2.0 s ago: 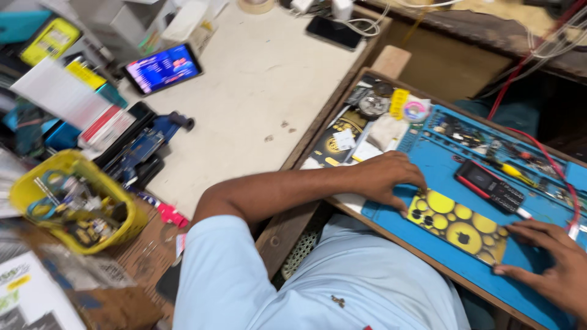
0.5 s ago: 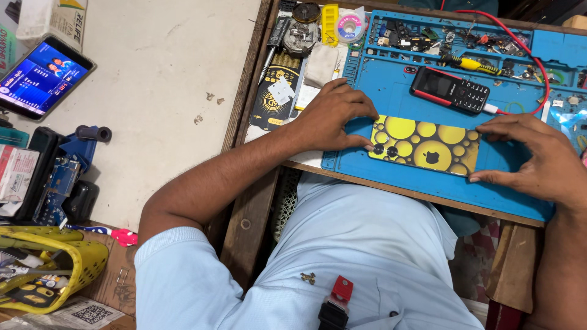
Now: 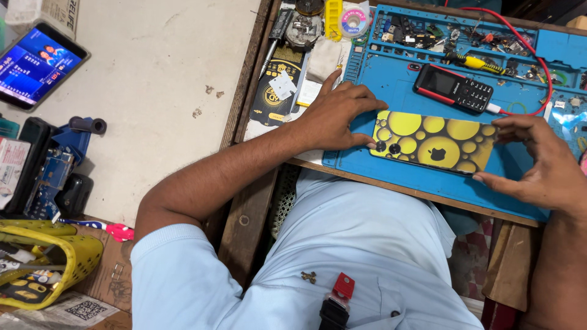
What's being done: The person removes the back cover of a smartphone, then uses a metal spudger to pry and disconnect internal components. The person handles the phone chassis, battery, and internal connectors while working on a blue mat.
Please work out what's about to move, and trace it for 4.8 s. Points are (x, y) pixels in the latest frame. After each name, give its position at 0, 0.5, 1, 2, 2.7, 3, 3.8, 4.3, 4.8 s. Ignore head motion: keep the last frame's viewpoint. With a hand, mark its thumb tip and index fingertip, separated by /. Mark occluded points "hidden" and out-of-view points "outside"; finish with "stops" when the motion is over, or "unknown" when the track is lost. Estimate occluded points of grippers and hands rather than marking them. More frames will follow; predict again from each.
yellow bubble-patterned phone back cover: (433, 143) (432, 143) (443, 119) (443, 131) (435, 140) (509, 108) (535, 92) stops
smartphone chassis with exposed battery: hidden (394, 156) (394, 156) (394, 156) (445, 144) (471, 138) (445, 142) (437, 139) (466, 139)
thin flat metal spudger: hidden hidden hidden hidden hidden hidden (534, 159) (547, 172) (565, 151)
left hand: (370, 149)/(385, 108) (373, 111)/(376, 69) (350, 64)/(343, 22) (360, 135)/(389, 90) (362, 135)/(387, 106) (368, 169)/(400, 111) (358, 166)/(389, 117) (362, 169)/(391, 119) (368, 155)/(384, 129)
right hand: (477, 178)/(498, 120) (460, 163)/(471, 148) (466, 150)/(468, 146) (474, 146)/(499, 97) (460, 157)/(467, 119) (551, 125)/(573, 97) (532, 159)/(564, 145) (548, 187)/(557, 165) (527, 179)/(533, 175)

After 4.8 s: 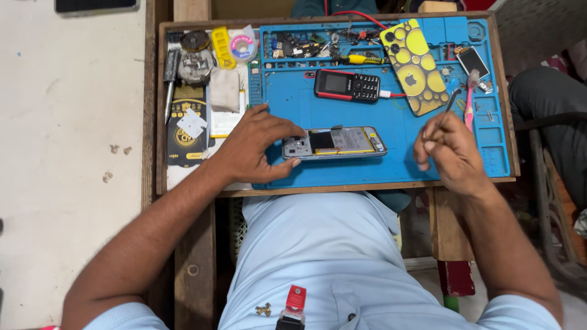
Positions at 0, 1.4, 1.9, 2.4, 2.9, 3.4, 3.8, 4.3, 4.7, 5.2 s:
smartphone chassis with exposed battery: (334, 143) (339, 132) (339, 133) (342, 128) (339, 143) (323, 155) (323, 145) (328, 149) (338, 150) (334, 184)
thin flat metal spudger: (446, 113) (426, 133) (426, 139) (427, 140) (428, 142) (415, 142) (412, 129) (393, 118) stops
left hand: (292, 164)/(299, 135) (293, 133)/(302, 129) (295, 135)/(302, 130) (294, 128)/(304, 123) (281, 115)/(289, 122) (282, 114)/(290, 124) (285, 132)/(279, 115) (293, 149)/(281, 131) (298, 168)/(296, 149) (339, 176)/(340, 152)
right hand: (428, 144)/(430, 140) (388, 140)/(388, 129) (390, 135)/(392, 136) (382, 145)/(386, 128) (384, 155)/(386, 140) (375, 151)/(371, 147) (383, 139)/(378, 134) (386, 151)/(386, 135) (383, 155)/(387, 150) (391, 161)/(392, 161)

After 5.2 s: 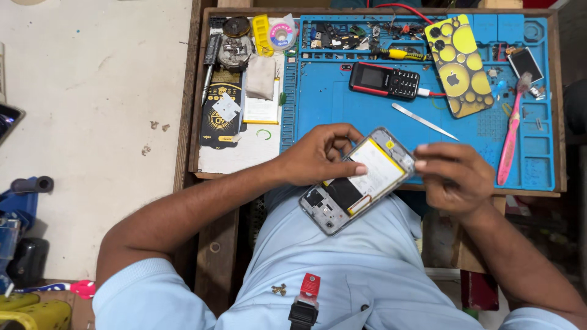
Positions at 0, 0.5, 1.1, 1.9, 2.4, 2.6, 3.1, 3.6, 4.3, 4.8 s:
smartphone chassis with exposed battery: (358, 181) (354, 180) (371, 178) (373, 181) (373, 185) (374, 186) (372, 184) (369, 181) (365, 176) (321, 163)
left hand: (363, 174)/(367, 150) (367, 165)/(397, 141) (389, 167)/(406, 119) (401, 144)/(411, 143) (407, 149)/(417, 160) (406, 149)/(416, 165) (400, 146)/(411, 145) (394, 144)/(406, 127) (386, 132)/(396, 117) (362, 115)/(398, 136)
right hand: (420, 163)/(421, 163) (409, 151)/(410, 142) (414, 140)/(414, 134) (422, 143)/(421, 142) (422, 147)/(423, 152) (423, 147)/(425, 154) (430, 147)/(422, 145) (419, 146)/(415, 142) (425, 146)/(422, 126) (375, 144)/(385, 101)

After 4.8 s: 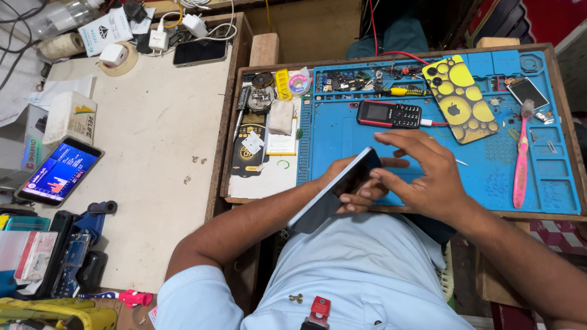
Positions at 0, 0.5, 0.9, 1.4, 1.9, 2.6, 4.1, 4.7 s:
smartphone chassis with exposed battery: (334, 191) (345, 186) (385, 152) (365, 187) (363, 182) (369, 178) stops
left hand: (368, 148)/(404, 166) (373, 154)/(391, 183) (339, 173)/(365, 154) (338, 205)/(360, 159) (338, 206)/(352, 159) (342, 198)/(334, 179) (348, 192)/(352, 188) (351, 190)/(359, 179)
right hand: (377, 170)/(380, 134) (390, 160)/(387, 147) (440, 138)/(438, 135) (388, 205)/(390, 169) (399, 205)/(396, 172) (406, 195)/(403, 165) stops

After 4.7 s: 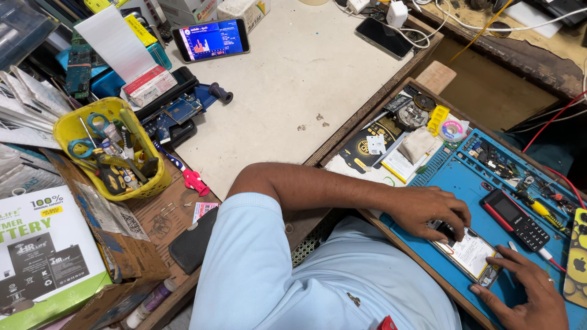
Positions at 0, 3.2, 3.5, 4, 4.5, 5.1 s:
right hand: (470, 292)/(490, 264) (502, 256)/(521, 244) (493, 266)/(508, 256) (491, 270)/(503, 259) (522, 281)/(543, 272) (535, 276)/(553, 268)

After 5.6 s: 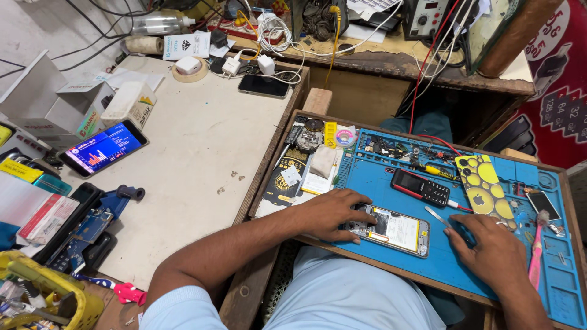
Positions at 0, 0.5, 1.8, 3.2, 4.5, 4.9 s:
thin flat metal spudger: (440, 219) (440, 219) (440, 219) (440, 219) (460, 234) (470, 235)
left hand: (357, 244)/(374, 223) (357, 247)/(374, 222) (361, 219)/(373, 205) (376, 224)/(378, 216) (369, 242)/(388, 217) (371, 247)/(390, 215)
right hand: (449, 233)/(455, 221) (445, 235)/(451, 222) (432, 241)/(441, 231) (406, 231)/(409, 224) (472, 242)/(472, 230) (478, 242)/(478, 233)

